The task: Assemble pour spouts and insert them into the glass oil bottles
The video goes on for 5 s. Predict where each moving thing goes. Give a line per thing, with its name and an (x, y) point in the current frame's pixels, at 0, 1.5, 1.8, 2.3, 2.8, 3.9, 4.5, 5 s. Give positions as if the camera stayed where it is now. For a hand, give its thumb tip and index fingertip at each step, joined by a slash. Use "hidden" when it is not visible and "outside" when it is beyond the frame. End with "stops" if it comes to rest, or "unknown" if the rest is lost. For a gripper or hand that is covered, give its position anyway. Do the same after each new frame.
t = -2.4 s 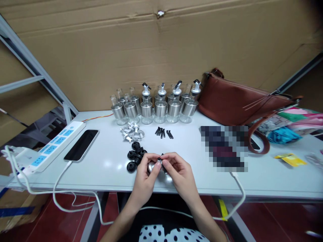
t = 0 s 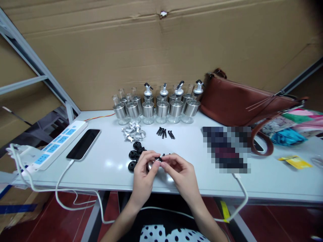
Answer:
silver pour spout with black stopper: (152, 164) (152, 165) (152, 166) (151, 166) (151, 166) (153, 167) (154, 169) (156, 170)
black spout lever cap: (159, 159) (160, 160) (159, 160) (159, 160) (158, 160) (157, 159) (152, 158) (154, 159)
left hand: (158, 159)/(160, 157) (157, 162)/(158, 160) (157, 162)/(158, 161) (157, 161)/(157, 160) (157, 161)/(157, 158) (155, 161)/(152, 162) (151, 159)/(147, 158) (152, 160)/(147, 161)
right hand: (160, 162)/(161, 161) (162, 162)/(158, 158) (162, 162)/(159, 160) (163, 163)/(158, 160) (161, 164)/(158, 160) (159, 167)/(162, 167) (159, 167)/(156, 165) (158, 169)/(158, 161)

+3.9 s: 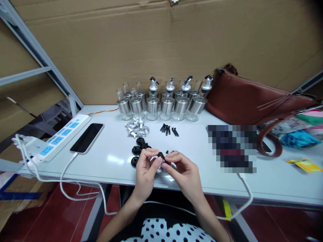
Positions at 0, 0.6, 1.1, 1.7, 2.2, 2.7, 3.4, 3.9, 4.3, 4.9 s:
black spout lever cap: (161, 155) (157, 155) (158, 155) (154, 151) (154, 153) (154, 153) (159, 155) stops
left hand: (160, 157)/(156, 158) (155, 155)/(151, 154) (156, 156)/(151, 157) (154, 154)/(152, 147) (154, 154)/(151, 152) (154, 154)/(151, 151) (155, 155)/(151, 159) (156, 155)/(151, 155) (155, 156)/(152, 155) (154, 155)/(155, 153)
right hand: (163, 163)/(166, 164) (163, 163)/(160, 162) (162, 165)/(162, 158) (157, 171)/(158, 160) (157, 171)/(159, 162) (157, 169)/(157, 161) (158, 173)/(160, 156) (159, 172)/(159, 156) (159, 173)/(159, 156) (157, 174)/(159, 157)

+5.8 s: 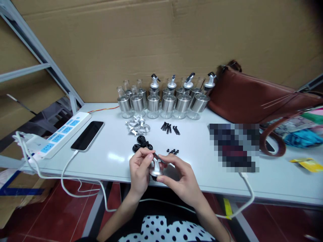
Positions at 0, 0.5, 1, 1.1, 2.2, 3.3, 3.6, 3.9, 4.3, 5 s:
silver pour spout with black stopper: (155, 169) (155, 178) (156, 184) (160, 176) (172, 165) (169, 163) (167, 163) (164, 162) (163, 162) (160, 159)
black spout lever cap: (156, 157) (155, 161) (153, 165) (151, 164) hidden (171, 152) (170, 151) (168, 152) (166, 151) (162, 150)
left hand: (153, 153)/(153, 155) (150, 149)/(152, 156) (152, 148)/(155, 155) (146, 149)/(150, 155) (169, 163)/(169, 161) (168, 174)/(165, 166) (168, 173)/(165, 152) (166, 170)/(165, 143) (166, 167)/(164, 146) (167, 162)/(161, 146)
right hand: (155, 178)/(157, 160) (160, 170)/(150, 169) (155, 169)/(154, 169) (159, 165)/(156, 165) (177, 156)/(174, 156) (177, 154)/(180, 160) (175, 155)/(178, 160) (172, 157)/(175, 161) (169, 156)/(172, 162) (168, 158)/(160, 154)

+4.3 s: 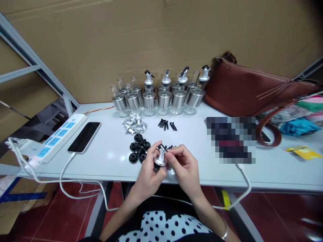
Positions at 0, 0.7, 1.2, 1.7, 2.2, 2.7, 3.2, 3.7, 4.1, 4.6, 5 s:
silver pour spout with black stopper: (160, 159) (156, 156) (155, 156) (160, 162) (201, 160) (205, 173) (201, 155) (186, 148) (191, 145) (175, 111) (175, 119)
black spout lever cap: (163, 149) (158, 148) (157, 147) (160, 150) (212, 151) (208, 163) (199, 142) (193, 138) (194, 133) (181, 98) (178, 105)
glass oil bottle with steel sleeve: (133, 101) (133, 101) (133, 101) (133, 101) (133, 101) (131, 98) (132, 97) (163, 137) (162, 143) (167, 153) (169, 155)
left hand: (163, 164)/(161, 143) (164, 159)/(157, 143) (164, 159)/(156, 143) (171, 169)/(159, 146) (165, 156)/(161, 135) (132, 94)/(122, 80) (133, 88)/(121, 80) (160, 114)/(150, 107) (176, 148)/(168, 132) (181, 161)/(173, 142) (183, 164)/(175, 144)
right hand: (166, 153)/(168, 158) (165, 155)/(157, 152) (166, 156)/(161, 157) (162, 160)/(161, 149) (204, 150)/(199, 150) (193, 157)/(191, 154) (186, 153)/(192, 140) (162, 156)/(177, 141) (193, 150)/(196, 144) (182, 111)/(180, 92) (182, 117)/(178, 96)

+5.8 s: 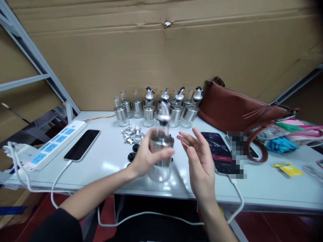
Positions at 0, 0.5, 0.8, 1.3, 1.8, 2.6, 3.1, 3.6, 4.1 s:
silver pour spout with black stopper: (164, 113) (134, 88) (136, 95) stops
black spout lever cap: (165, 104) (133, 81) (136, 90) stops
glass oil bottle with steel sleeve: (161, 149) (137, 110) (137, 113) stops
silver spout nozzle: hidden hidden hidden hidden hidden (162, 148) (164, 152) (168, 153) (168, 157)
left hand: (175, 149)/(165, 136) (142, 104)/(134, 98) (140, 110)/(134, 103) (141, 127)/(139, 122) (143, 135)/(143, 134) (160, 152)/(163, 151) (166, 168)/(167, 154) (162, 157)/(168, 158) (163, 161)/(166, 164)
right hand: (189, 146)/(192, 129) (169, 160)/(174, 147) (168, 159)/(168, 150) (168, 161)/(166, 156) (166, 161)/(163, 159) (164, 162)/(166, 156) (165, 161)/(164, 157) (171, 158)/(172, 153) (171, 158)/(171, 158)

